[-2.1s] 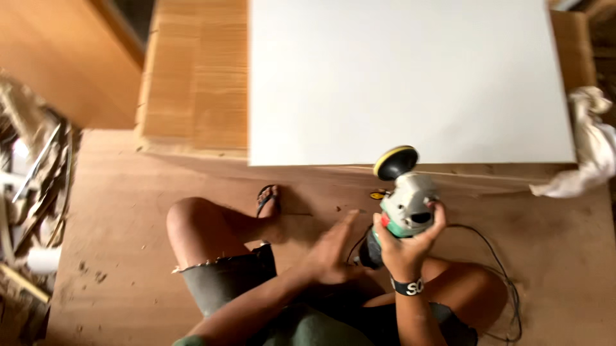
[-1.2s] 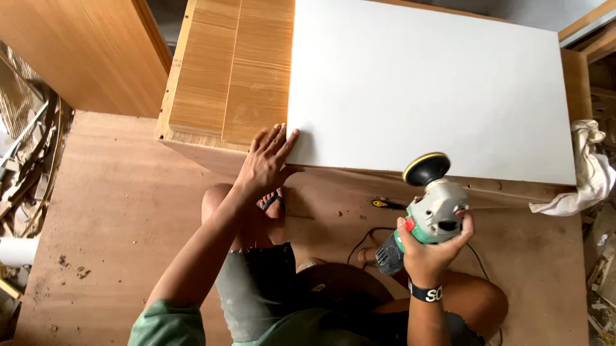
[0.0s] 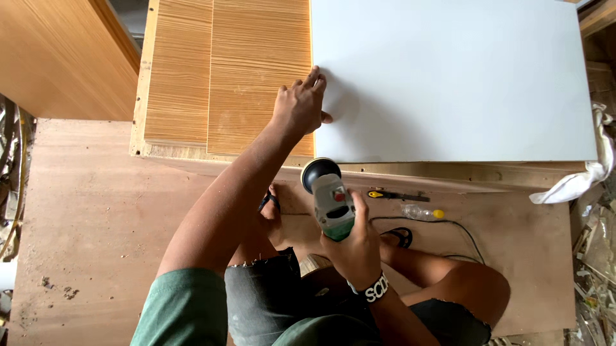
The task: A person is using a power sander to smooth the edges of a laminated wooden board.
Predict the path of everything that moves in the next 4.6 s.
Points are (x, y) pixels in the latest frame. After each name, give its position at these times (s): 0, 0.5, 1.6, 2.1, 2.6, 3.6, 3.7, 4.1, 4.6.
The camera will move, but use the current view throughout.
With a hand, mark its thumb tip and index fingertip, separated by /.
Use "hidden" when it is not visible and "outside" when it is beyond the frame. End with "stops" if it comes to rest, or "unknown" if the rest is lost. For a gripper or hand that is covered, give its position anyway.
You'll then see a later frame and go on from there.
green and grey power sander: (333, 207) (375, 205) (402, 208) (345, 204) (461, 203) (366, 211) (353, 212) (329, 212) (398, 205)
white laminated board: (448, 65) (448, 64) (452, 64) (452, 63) (459, 64) (451, 65) (451, 65) (448, 59) (473, 64)
left hand: (330, 121)/(321, 78) (328, 122)/(319, 83) (328, 123)/(320, 81) (329, 123)/(322, 80) (326, 126)/(321, 88) (279, 157)/(280, 140) (276, 136)/(284, 122) (332, 92)/(316, 73) (345, 76)/(303, 67)
right hand: (326, 227)/(354, 190) (352, 229)/(393, 194) (379, 231)/(425, 197) (338, 229)/(365, 190) (431, 221)/(478, 196) (347, 227)/(387, 203) (334, 227)/(373, 205) (319, 225)/(342, 202) (380, 220)/(413, 200)

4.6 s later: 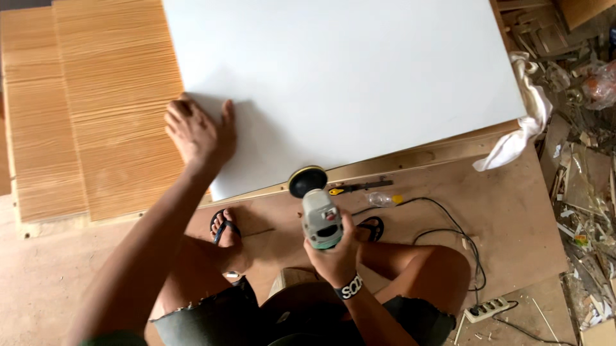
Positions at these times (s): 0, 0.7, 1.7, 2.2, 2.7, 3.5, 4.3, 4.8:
green and grey power sander: (321, 219) (441, 194) (264, 235) (257, 236) (356, 202) (463, 205) (376, 219) (447, 206)
white laminated board: (342, 60) (364, 57) (305, 64) (305, 64) (329, 64) (343, 77) (325, 85) (333, 78)
left hand: (228, 98)/(182, 98) (237, 114)/(197, 103) (176, 226)/(159, 206) (177, 229)/(167, 208) (291, 192)/(282, 163) (321, 177)/(331, 140) (341, 129)/(313, 94) (352, 142)/(322, 97)
right hand: (307, 238)/(335, 210) (411, 204)/(464, 184) (259, 264)/(280, 213) (254, 262)/(274, 212) (340, 231)/(373, 183) (434, 220)/(487, 191) (366, 241)/(400, 207) (425, 223)/(468, 195)

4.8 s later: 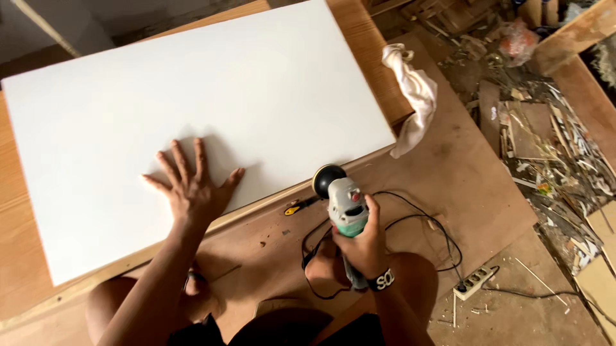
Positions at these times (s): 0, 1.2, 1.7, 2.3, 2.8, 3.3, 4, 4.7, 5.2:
green and grey power sander: (347, 208) (336, 220) (297, 227) (388, 185) (427, 184) (316, 229) (329, 214) (426, 188) (326, 218)
left hand: (240, 174)/(199, 140) (236, 171)/(195, 137) (233, 168)/(196, 139) (236, 169)/(201, 137) (236, 170)/(198, 139) (227, 167)/(197, 141) (236, 169)/(201, 140) (240, 167)/(201, 137) (229, 166)/(196, 138)
right hand: (332, 229)/(363, 192) (327, 244)/(355, 203) (298, 256)/(314, 208) (370, 209)/(403, 170) (399, 198)/(442, 167) (295, 248)/(337, 219) (318, 234)/(349, 204) (406, 199)/(444, 174) (320, 248)/(343, 202)

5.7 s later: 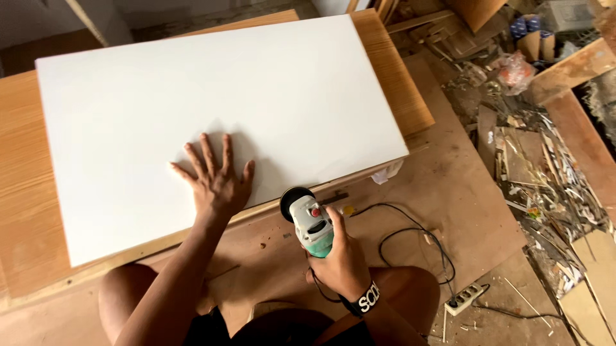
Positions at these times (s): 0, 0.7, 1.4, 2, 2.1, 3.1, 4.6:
green and grey power sander: (312, 226) (428, 187) (455, 207) (450, 204) (432, 205) (335, 218) (425, 190)
white laminated board: (217, 123) (233, 126) (246, 120) (257, 121) (247, 116) (218, 127) (224, 122)
left hand: (252, 164)/(226, 135) (258, 164)/(233, 134) (387, 160)/(395, 146) (325, 196)/(335, 171) (283, 221)/(285, 193) (244, 235)/(224, 215) (237, 234)/(217, 215)
right hand: (309, 254)/(327, 208) (410, 208)/(440, 175) (441, 203)/(472, 197) (429, 207)/(468, 193) (414, 216)/(453, 195) (330, 244)/(350, 202) (411, 206)/(439, 176)

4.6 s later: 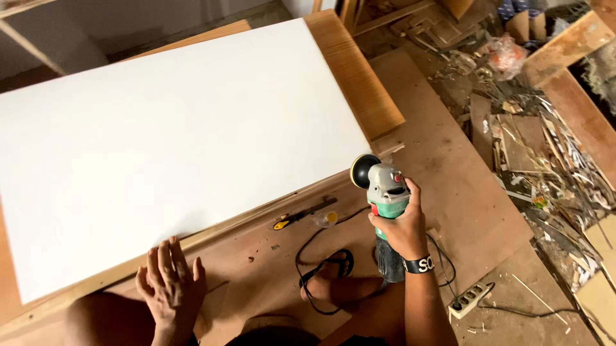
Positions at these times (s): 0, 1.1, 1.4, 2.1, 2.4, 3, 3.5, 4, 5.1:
green and grey power sander: (387, 196) (241, 255) (335, 213) (426, 202) (426, 207) (356, 221) (268, 257) (283, 245) (416, 206)
white laminated board: (171, 143) (161, 145) (173, 142) (205, 129) (203, 134) (200, 138) (190, 137) (185, 140) (186, 142)
left hand: (196, 257)/(169, 240) (115, 293)/(65, 282) (234, 245)/(218, 214) (326, 179)/(328, 161) (378, 160)/(365, 133) (251, 217)/(252, 198) (188, 233)/(180, 198) (195, 237)/(179, 195) (251, 209)/(252, 178)
right hand: (372, 215)/(401, 180) (247, 284)/(258, 235) (325, 243)/(349, 201) (403, 209)/(443, 190) (405, 210)/(444, 196) (334, 236)/(375, 214) (256, 274)/(284, 247) (274, 261)/(301, 236) (396, 213)/(433, 193)

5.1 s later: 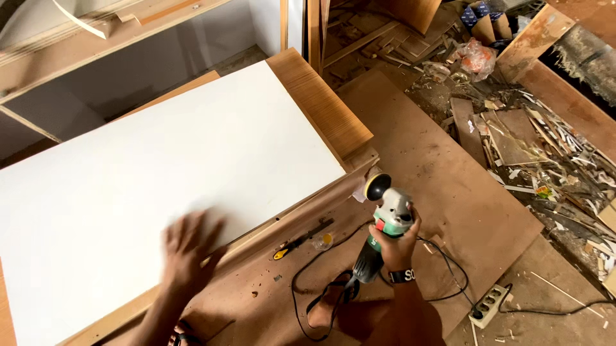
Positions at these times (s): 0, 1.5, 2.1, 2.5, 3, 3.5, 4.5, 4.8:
green and grey power sander: (390, 218) (282, 265) (296, 243) (359, 207) (373, 204) (319, 242) outside outside
white laminated board: (154, 192) (145, 199) (120, 210) (116, 209) (125, 204) (115, 213) (99, 222) (99, 222)
left hand: (226, 246)/(222, 216) (184, 288)/(174, 270) (177, 311)/(146, 288) (176, 303)/(147, 287) (120, 334)/(87, 323) outside outside outside
right hand: (371, 228)/(405, 203) (282, 299)/(298, 243) (295, 272)/(306, 222) (347, 234)/(367, 185) (356, 221)/(387, 186) (304, 260)/(335, 225) outside outside

